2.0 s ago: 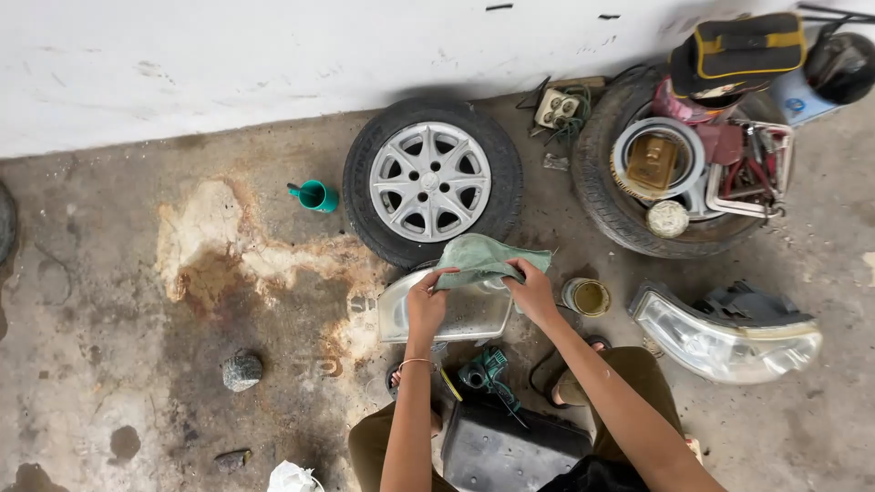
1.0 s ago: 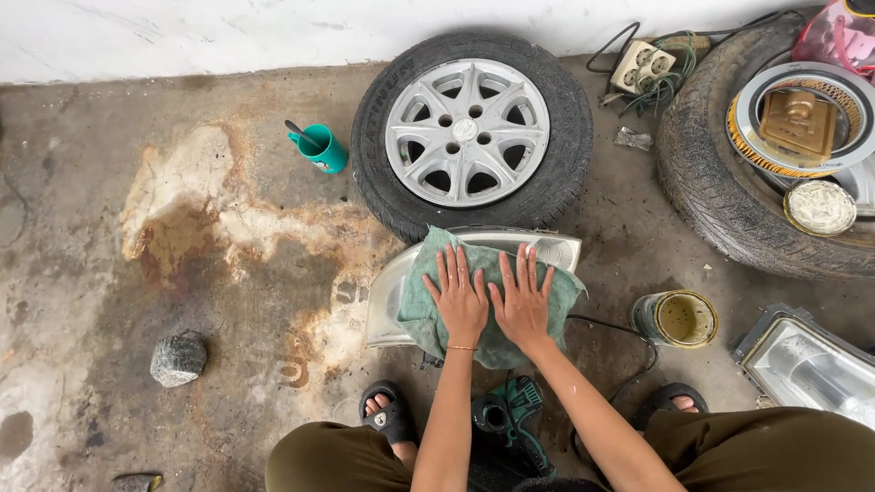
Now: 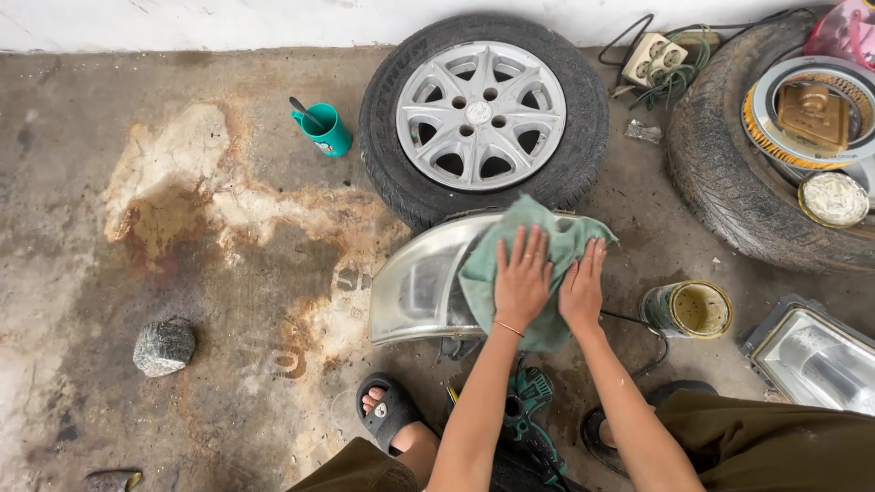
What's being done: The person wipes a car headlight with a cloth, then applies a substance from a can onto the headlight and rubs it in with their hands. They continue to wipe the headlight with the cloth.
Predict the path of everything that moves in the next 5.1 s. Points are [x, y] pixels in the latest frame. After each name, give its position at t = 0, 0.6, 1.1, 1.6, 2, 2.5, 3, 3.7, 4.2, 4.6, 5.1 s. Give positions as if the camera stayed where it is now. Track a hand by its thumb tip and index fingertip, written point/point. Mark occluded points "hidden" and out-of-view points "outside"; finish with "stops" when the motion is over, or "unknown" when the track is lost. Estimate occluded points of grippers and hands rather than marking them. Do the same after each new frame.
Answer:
green cloth: [530, 273] [465, 278] [469, 277] [469, 278] [470, 292] [456, 307] [567, 278] [542, 252] [559, 235] [534, 279] [543, 254]
left hand: [554, 264]/[546, 234] [435, 270]/[419, 261] [425, 273]/[405, 257] [420, 276]/[405, 259] [420, 277]/[407, 260] [415, 281]/[407, 263] [519, 270]/[531, 266] [460, 269]/[450, 246] [459, 267]/[448, 245] [436, 279]/[419, 257] [398, 313]/[384, 307]
right hand: [575, 262]/[592, 239] [445, 261]/[443, 235] [471, 246]/[507, 217] [471, 256]/[508, 225] [488, 303]/[514, 262] [450, 324]/[447, 302] [618, 252]/[594, 253] [489, 295]/[486, 264] [517, 228]/[522, 210] [506, 313]/[507, 291] [506, 257]/[516, 226]

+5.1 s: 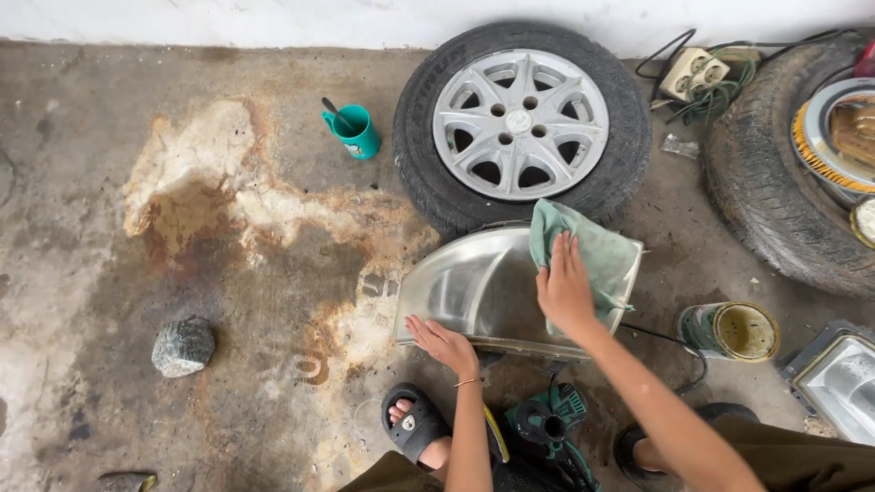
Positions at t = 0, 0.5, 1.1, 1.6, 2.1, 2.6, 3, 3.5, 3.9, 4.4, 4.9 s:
green cloth: [584, 267] [523, 272] [429, 296] [418, 295] [588, 300] [479, 300] [463, 319] [555, 280] [441, 298] [393, 355] [617, 269]
left hand: [428, 321]/[413, 314] [427, 326]/[413, 316] [382, 371]/[411, 348] [359, 360]/[379, 343] [410, 315]/[400, 316] [383, 319]/[393, 321] [385, 299]/[395, 297] [395, 306]/[402, 301] [355, 326]/[373, 317] [318, 343]/[336, 327] [432, 303]/[412, 321]
right hand: [545, 268]/[557, 237] [474, 280]/[498, 237] [403, 325]/[411, 286] [387, 275]/[404, 269] [587, 301]/[603, 277] [456, 316]/[471, 283] [463, 296]/[464, 285] [510, 298]/[544, 262] [415, 330]/[420, 294] [371, 329]/[381, 331] [575, 277]/[608, 253]

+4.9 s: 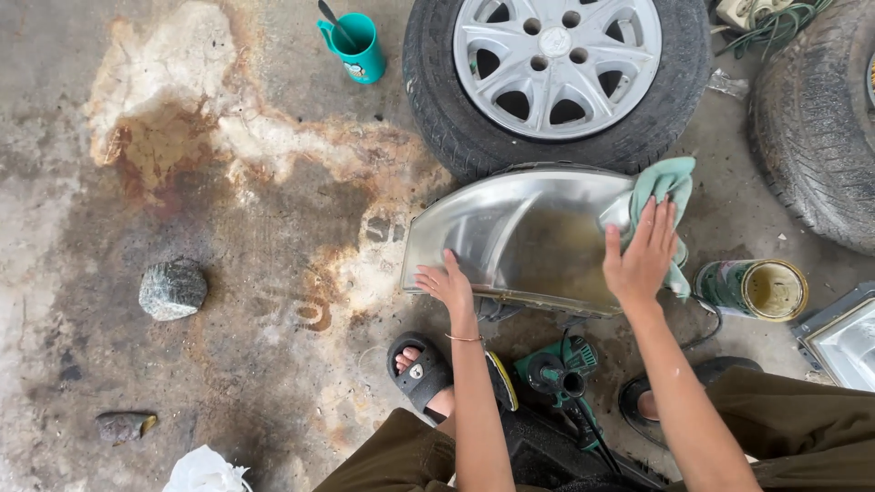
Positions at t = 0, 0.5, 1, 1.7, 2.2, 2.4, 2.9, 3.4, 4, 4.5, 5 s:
green cloth: [659, 219] [555, 188] [554, 203] [545, 224] [544, 221] [544, 221] [544, 221] [544, 221] [544, 221] [544, 221] [614, 251]
left hand: [447, 248]/[422, 266] [425, 254]/[412, 270] [425, 251]/[414, 269] [427, 250]/[413, 266] [493, 219]/[475, 202] [552, 241]/[555, 213] [665, 338]/[674, 321] [672, 347]/[683, 334] [651, 338]/[655, 326] [515, 227]/[492, 201] [442, 240]/[410, 244]
right hand: [612, 225]/[650, 200] [492, 224]/[530, 175] [501, 232]/[529, 196] [499, 260]/[526, 215] [518, 260]/[544, 214] [538, 271]/[570, 222] [577, 362]/[620, 301] [580, 380]/[637, 333] [572, 375]/[634, 329] [538, 235]/[579, 172] [641, 214]/[648, 199]

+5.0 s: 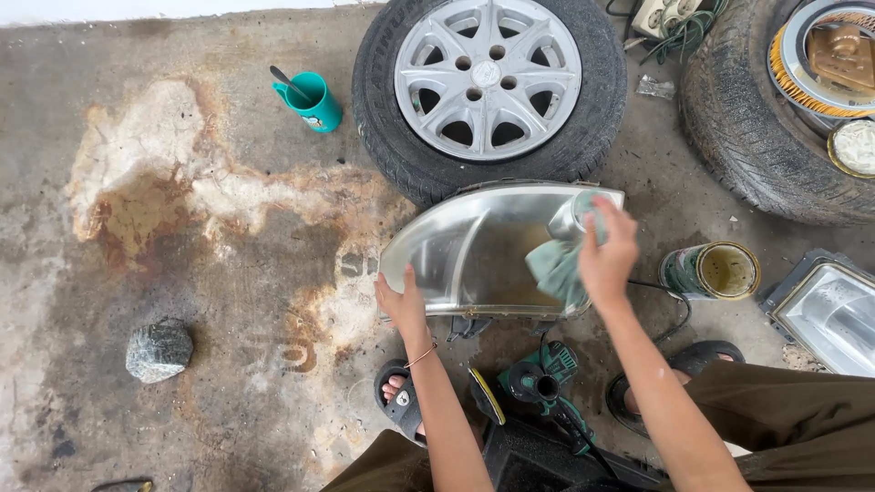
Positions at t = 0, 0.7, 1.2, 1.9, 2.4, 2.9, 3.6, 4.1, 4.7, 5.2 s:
green cloth: [570, 254] [479, 249] [430, 269] [542, 293] [536, 270] [435, 281] [382, 300] [532, 285] [554, 115] [555, 132]
left hand: [410, 267]/[382, 275] [371, 319]/[384, 326] [385, 338]/[403, 337] [378, 337]/[407, 345] [372, 293]/[375, 303] [323, 314]/[330, 326] [305, 311]/[304, 314] [502, 230]/[487, 196] [599, 65]/[542, 38] [697, 281]/[673, 242]
right hand: [586, 216]/[589, 201] [430, 260]/[452, 208] [387, 284]/[401, 245] [510, 262]/[512, 255] [495, 277]/[522, 235] [395, 298]/[393, 259] [343, 270]/[370, 296] [547, 224]/[522, 227] [652, 129]/[646, 116] [761, 286]/[747, 280]

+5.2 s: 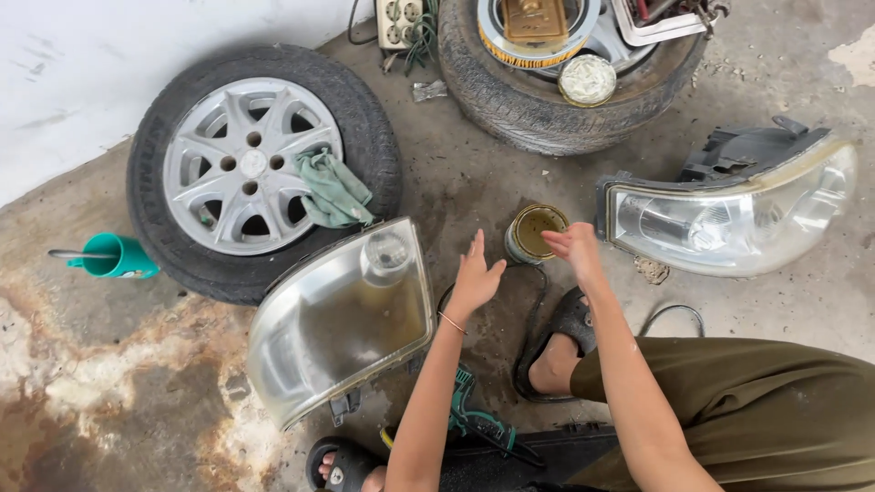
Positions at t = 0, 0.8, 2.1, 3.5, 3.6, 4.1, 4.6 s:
left hand: [505, 263]/[479, 234] [508, 281]/[481, 251] [320, 311]/[270, 318] [305, 347]/[269, 326] [299, 351]/[265, 328] [275, 362]/[256, 333] [285, 354]/[272, 327]
right hand: [569, 232]/[562, 229] [539, 237]/[529, 230] [392, 290]/[382, 242] [354, 283]/[384, 240] [336, 296]/[362, 246] [365, 312]/[400, 264] [355, 357]/[371, 295]

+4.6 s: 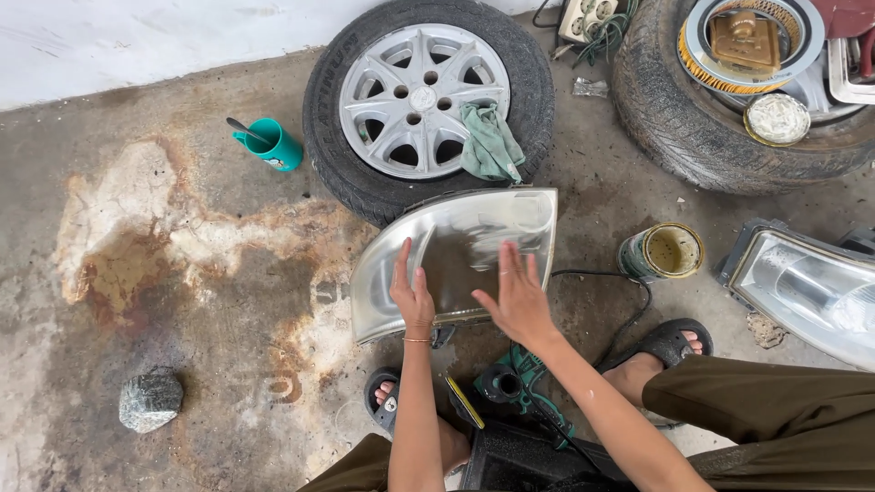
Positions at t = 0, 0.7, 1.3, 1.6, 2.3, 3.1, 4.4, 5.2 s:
left hand: [416, 266]/[409, 240] [434, 270]/[425, 247] [434, 273]/[424, 249] [433, 276]/[421, 248] [401, 275]/[403, 249] [423, 275]/[415, 258] [422, 280]/[415, 261] [422, 282]/[415, 261]
right hand: [470, 294]/[502, 246] [495, 306]/[534, 265] [486, 250]/[532, 197] [449, 263]/[487, 203] [503, 285]/[528, 235] [442, 352]/[450, 281] [468, 291]/[500, 244] [424, 271]/[461, 222]

